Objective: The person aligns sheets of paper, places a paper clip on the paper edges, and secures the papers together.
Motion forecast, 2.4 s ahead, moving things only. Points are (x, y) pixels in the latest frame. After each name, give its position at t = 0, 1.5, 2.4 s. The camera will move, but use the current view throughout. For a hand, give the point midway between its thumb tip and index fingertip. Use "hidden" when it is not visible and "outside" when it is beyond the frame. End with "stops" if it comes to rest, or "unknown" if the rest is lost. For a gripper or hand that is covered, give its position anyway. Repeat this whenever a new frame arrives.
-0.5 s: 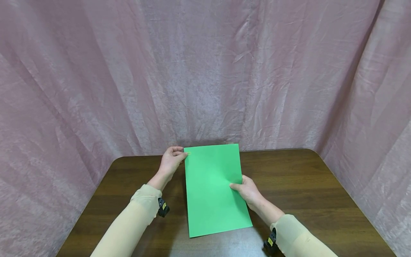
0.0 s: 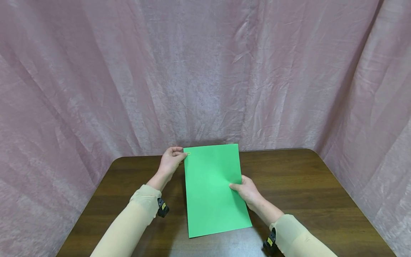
left hand: (183, 150) (181, 145) (175, 157)

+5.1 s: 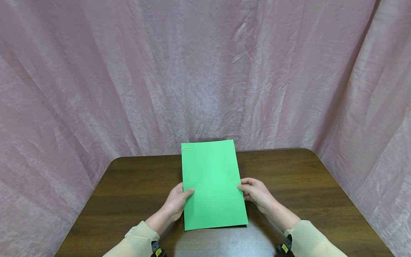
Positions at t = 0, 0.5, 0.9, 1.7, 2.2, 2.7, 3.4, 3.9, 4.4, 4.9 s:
yellow paper clip: (185, 149) (190, 150) (191, 152) (192, 152) (194, 157) (194, 159) stops

